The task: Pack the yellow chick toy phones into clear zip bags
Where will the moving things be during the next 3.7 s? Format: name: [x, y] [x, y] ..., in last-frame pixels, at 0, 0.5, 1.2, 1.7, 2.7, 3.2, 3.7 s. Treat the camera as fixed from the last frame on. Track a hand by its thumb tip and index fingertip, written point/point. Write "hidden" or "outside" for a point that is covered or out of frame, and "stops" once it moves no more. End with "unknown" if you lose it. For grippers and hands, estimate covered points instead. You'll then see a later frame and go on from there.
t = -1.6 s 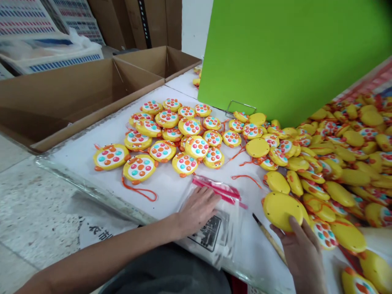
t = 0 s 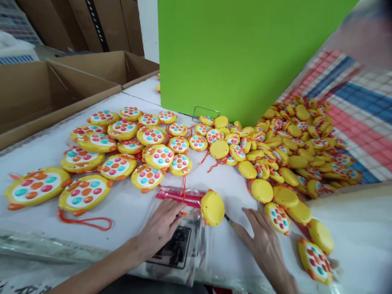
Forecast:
yellow chick toy phone: [213, 207] [213, 207] [208, 197] [189, 209] [168, 264] [173, 252] [175, 246]
clear zip bag with black print: [176, 237] [176, 237] [175, 246] [165, 260] [153, 266] [163, 251] [167, 246]
wooden-handled knife: [236, 229] [284, 261] [260, 247] stops
pink bag seal strip: hidden hidden hidden hidden hidden [224, 211] [217, 226]
left hand: [180, 216]/[188, 208] [180, 217]/[188, 209] [182, 219]/[182, 223] [180, 227]/[174, 230] [168, 214]/[174, 221] [164, 207]/[167, 213] [170, 205]/[169, 207]
right hand: [238, 223]/[240, 208] [276, 265]/[276, 253] [210, 198]/[206, 193] [192, 210]/[195, 197] [177, 208]/[172, 205] [236, 215]/[238, 216] [226, 225]/[227, 218]

